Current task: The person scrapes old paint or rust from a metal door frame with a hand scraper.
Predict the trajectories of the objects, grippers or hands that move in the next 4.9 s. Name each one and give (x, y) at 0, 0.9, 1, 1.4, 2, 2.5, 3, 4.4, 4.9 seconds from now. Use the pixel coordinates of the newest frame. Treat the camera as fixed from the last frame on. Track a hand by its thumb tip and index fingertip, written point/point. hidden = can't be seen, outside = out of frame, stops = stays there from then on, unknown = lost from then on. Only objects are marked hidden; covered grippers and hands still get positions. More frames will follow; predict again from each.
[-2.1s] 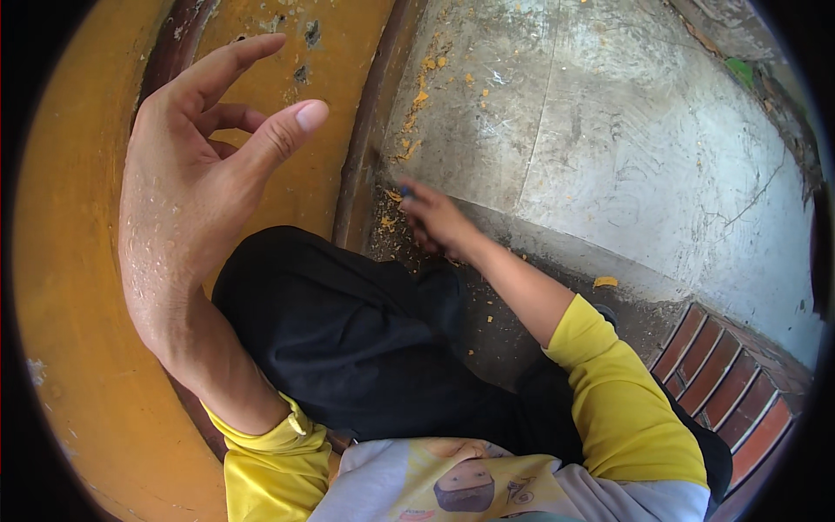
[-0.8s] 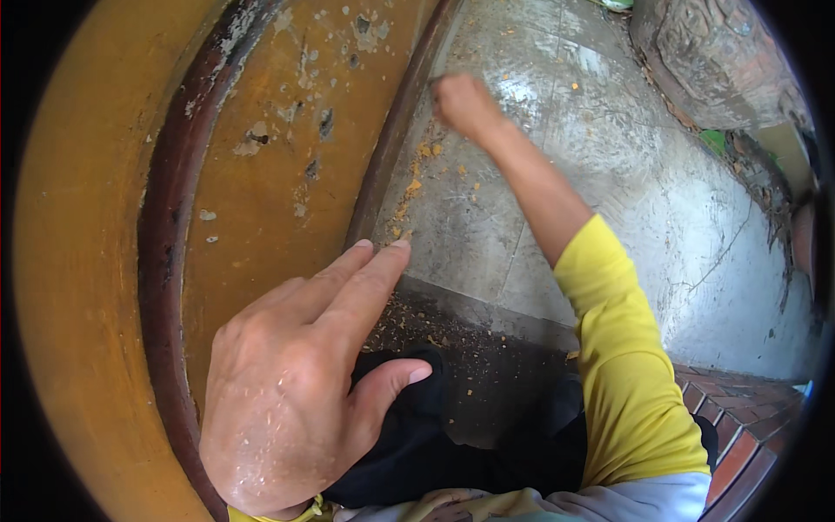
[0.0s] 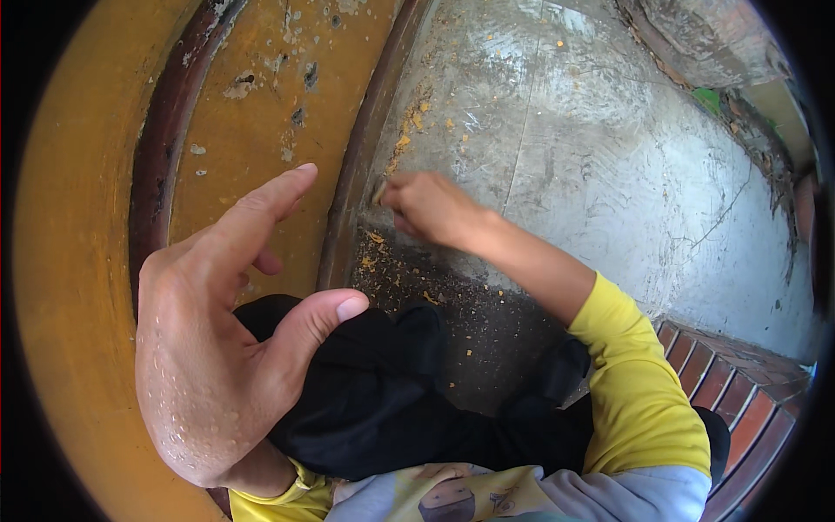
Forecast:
blue-handled paint scraper: (381, 194) (391, 191) (378, 232) (380, 238) (429, 95) (416, 124) (388, 214) (398, 217) (346, 258)
left hand: (385, 319)/(295, 174) (374, 296)/(294, 156) (364, 297)/(283, 161) (399, 322)/(311, 170) (411, 328)/(317, 174) (359, 265)/(283, 142) (205, 189)/(194, 159) (176, 290)/(181, 270) unknown
right hand: (405, 194)/(400, 190) (401, 214)/(399, 204) (395, 246)/(392, 236) (398, 258)/(390, 243) (440, 96)/(442, 89) (422, 134)/(424, 125) (406, 244)/(405, 212) (412, 251)/(411, 223) (360, 294)/(356, 258)

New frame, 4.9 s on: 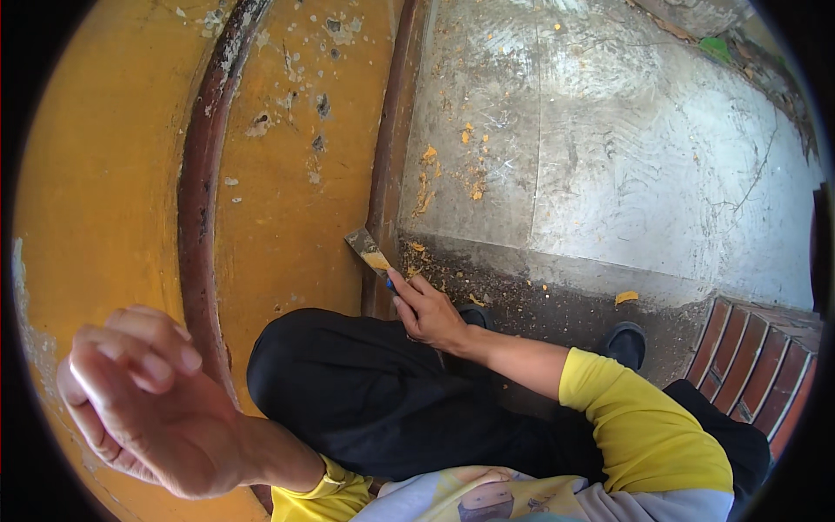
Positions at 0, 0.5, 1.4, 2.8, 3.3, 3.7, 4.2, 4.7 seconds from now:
blue-handled paint scraper: (384, 270) (377, 201) (377, 163) (388, 113) (395, 64) (389, 71) (390, 52) (371, 137)
left hand: (86, 379)/(133, 369) (78, 425)/(131, 435) (69, 388)/(132, 421) (114, 336)/(172, 353) (121, 303)/(175, 308) (131, 296)/(181, 301) (143, 275)/(190, 311) (205, 188)/(211, 184)
right hand: (401, 302)/(392, 269) (385, 242)/(386, 203) (387, 195)/(384, 168) (397, 129)/(395, 106) (400, 86)/(397, 68) (396, 99)/(396, 86) (395, 75)/(393, 53) (387, 160)/(378, 134)

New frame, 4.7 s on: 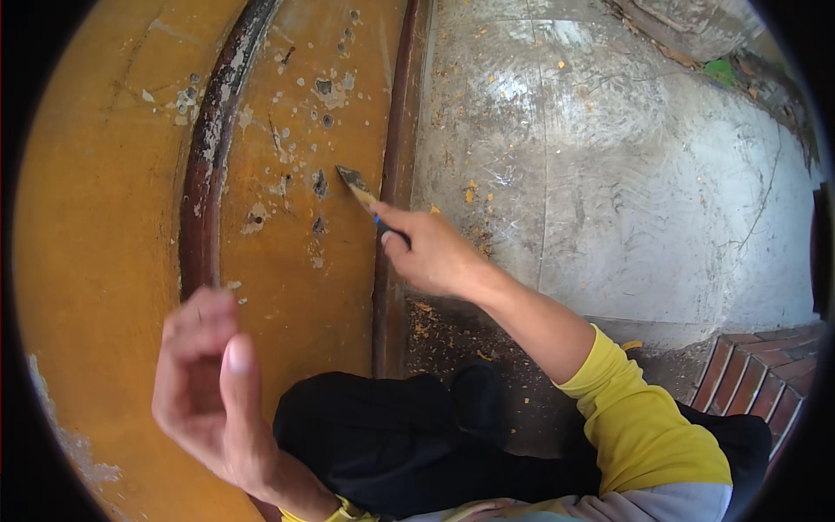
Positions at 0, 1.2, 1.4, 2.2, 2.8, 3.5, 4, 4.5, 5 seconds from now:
blue-handled paint scraper: (372, 210) (338, 221) (333, 249) (323, 267) (342, 291) (302, 158) (318, 197) (337, 259) (360, 289)
left hand: (217, 347)/(220, 334) (269, 274)/(232, 214) (268, 278)/(233, 217) (296, 318)/(293, 298) (315, 328)/(310, 309) (324, 341)/(316, 318) (335, 339)/(324, 310) (337, 347)/(323, 309) (336, 370)/(319, 331)
right hand: (390, 237)/(379, 204) (359, 261)/(346, 221) (356, 297)/(337, 254) (349, 314)/(329, 272) (358, 327)/(339, 286) (320, 205)/(307, 165) (337, 244)/(322, 198) (356, 290)/(337, 249) (369, 312)/(356, 272)

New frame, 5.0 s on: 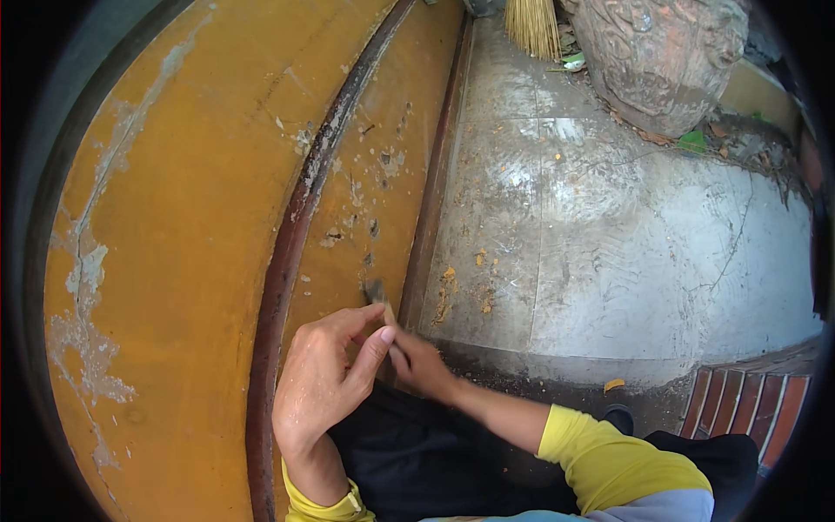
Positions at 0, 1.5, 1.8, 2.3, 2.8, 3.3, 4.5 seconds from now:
blue-handled paint scraper: (389, 317) (420, 224) (412, 314) (428, 253) (427, 230) (417, 267) (447, 206)
left hand: (389, 331)/(376, 310) (396, 338)/(381, 311) (408, 333)/(392, 308) (403, 342)/(388, 313) (395, 352)/(379, 321) (394, 355)/(378, 320) (387, 363)/(370, 326)
right hand: (393, 338)/(388, 302) (416, 250)/(418, 229) (409, 332)/(409, 301) (420, 275)/(422, 247) (420, 259)/(423, 244) (414, 293)/(415, 266) (451, 232)/(448, 218)

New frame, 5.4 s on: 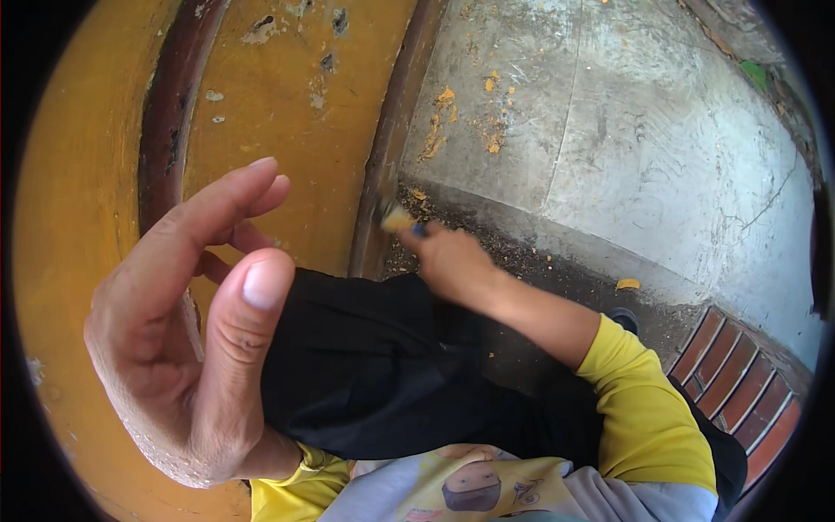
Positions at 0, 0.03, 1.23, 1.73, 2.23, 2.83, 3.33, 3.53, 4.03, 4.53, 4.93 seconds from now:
blue-handled paint scraper: (410, 226) (414, 209) (398, 213) (416, 243) (437, 204) (449, 189) (435, 193) (435, 233) (431, 207) (427, 223) (380, 244)
left hand: (274, 254)/(250, 170) (278, 260)/(252, 172) (242, 297)/(228, 183) (254, 292)/(244, 184) (250, 278)/(231, 174) (265, 275)/(243, 173) (262, 267)/(238, 175) (288, 269)/(263, 173) (292, 288)/(273, 182) (270, 299)/(256, 183) (260, 318)/(235, 197)
right hand: (424, 270)/(398, 243) (427, 254)/(403, 225) (409, 235)/(408, 205) (422, 257)/(412, 229) (453, 239)/(433, 220) (479, 217)/(446, 188) (464, 233)/(433, 203) (463, 246)/(432, 223) (443, 252)/(423, 222) (431, 261)/(421, 213) (374, 287)/(379, 248)

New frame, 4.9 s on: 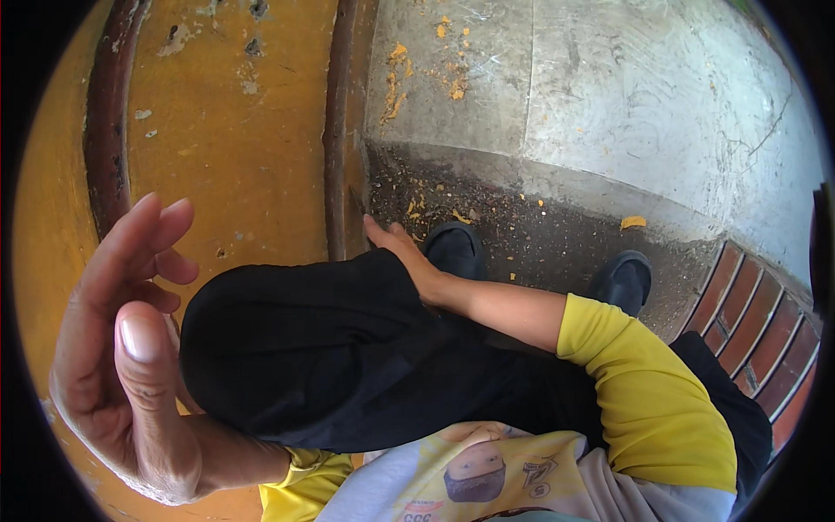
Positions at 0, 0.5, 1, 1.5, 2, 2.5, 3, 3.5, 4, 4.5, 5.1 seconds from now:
blue-handled paint scraper: (364, 215) (360, 201) (364, 220) (365, 213) (358, 213) (369, 197) (372, 211) (351, 165) (368, 132) (363, 84) (370, 26)
left hand: (133, 307)/(141, 202) (132, 332)/(148, 211) (134, 355)/(142, 222) (142, 312)/(152, 208) (138, 322)/(147, 214) (140, 302)/(150, 202) (165, 178)/(180, 138) (191, 48)/(181, 22) outside stops
right hand: (363, 260)/(364, 219) (355, 240)/(361, 214) (365, 240)/(367, 242) (375, 264)/(363, 212) (376, 265)/(362, 212) (372, 218)/(373, 188) (381, 238)/(376, 193) (364, 193)/(360, 156) (363, 145)/(363, 145) (354, 94)/(354, 97) (362, 34)/(364, 39)

